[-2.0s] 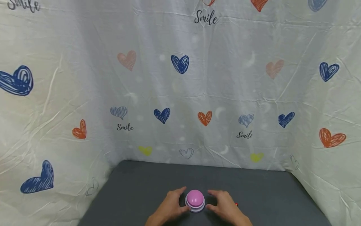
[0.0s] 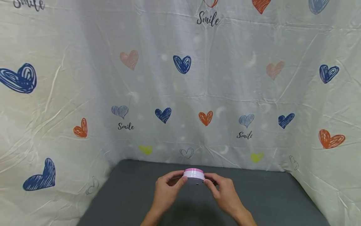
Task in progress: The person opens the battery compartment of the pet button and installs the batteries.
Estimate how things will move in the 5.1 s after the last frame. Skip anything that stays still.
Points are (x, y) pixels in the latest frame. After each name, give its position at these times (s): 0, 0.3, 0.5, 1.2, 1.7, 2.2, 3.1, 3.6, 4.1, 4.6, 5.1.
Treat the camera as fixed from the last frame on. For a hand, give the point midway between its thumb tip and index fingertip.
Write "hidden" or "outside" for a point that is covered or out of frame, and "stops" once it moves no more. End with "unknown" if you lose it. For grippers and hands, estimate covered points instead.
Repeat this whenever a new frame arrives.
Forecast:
pink and white pet button: (194, 176) (194, 175) (194, 177) (193, 197) (193, 211) (191, 216) stops
white battery cover: hidden hidden (194, 175) (194, 190) (193, 206) (191, 211) hidden hidden hidden (189, 212) (191, 208)
left hand: (176, 172) (175, 171) (175, 171) (175, 191) (174, 206) (172, 212) stops
right hand: (191, 176) (192, 174) (191, 175) (190, 193) (191, 208) (189, 213) (178, 207) (178, 208) (177, 208) (176, 206) (179, 201)

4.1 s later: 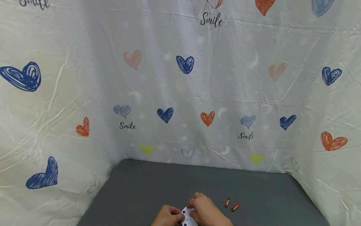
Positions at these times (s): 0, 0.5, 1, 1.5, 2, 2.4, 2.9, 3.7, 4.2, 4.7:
white battery cover: hidden (190, 212) (192, 209) (213, 196) (237, 196) (251, 206) (254, 213) stops
right hand: (179, 208) (177, 206) (180, 202) (201, 190) (223, 190) (236, 199) (239, 206) (231, 196) (223, 191) (218, 194)

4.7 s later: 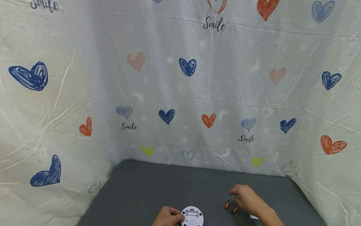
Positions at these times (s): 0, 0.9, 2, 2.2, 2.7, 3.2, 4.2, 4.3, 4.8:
red and black battery: (227, 205) (227, 206) (225, 194) (224, 191) (216, 190) (207, 196) (195, 206) (194, 207) (192, 211)
right hand: (218, 195) (214, 202) (213, 193) (211, 191) (204, 190) (196, 195) (185, 205) (184, 206) (183, 209)

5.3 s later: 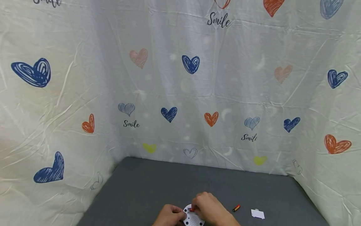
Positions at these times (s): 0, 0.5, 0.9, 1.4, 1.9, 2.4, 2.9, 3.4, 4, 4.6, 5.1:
right hand: (184, 208) (185, 204) (189, 199) (190, 203) (189, 206) (189, 206) (188, 207) (188, 206) (204, 191) (214, 190) (220, 192)

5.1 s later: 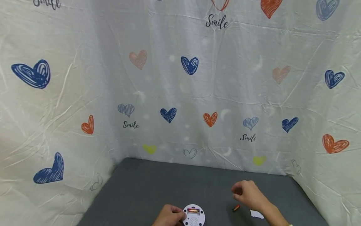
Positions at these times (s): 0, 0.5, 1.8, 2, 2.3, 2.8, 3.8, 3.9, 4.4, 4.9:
red and black battery: (236, 208) (236, 208) (234, 207) (233, 206) (230, 203) (223, 200) (198, 199) (196, 201) (191, 206) (190, 211)
right hand: (219, 192) (223, 199) (220, 206) (220, 204) (217, 203) (210, 199) (187, 198) (185, 199) (180, 205) (179, 209)

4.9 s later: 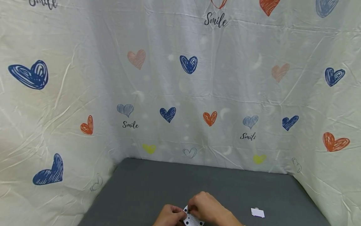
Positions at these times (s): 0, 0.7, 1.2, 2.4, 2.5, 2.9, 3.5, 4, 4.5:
right hand: (179, 209) (180, 209) (181, 205) (189, 197) (195, 193) (213, 187) (232, 197) (242, 209) (243, 211)

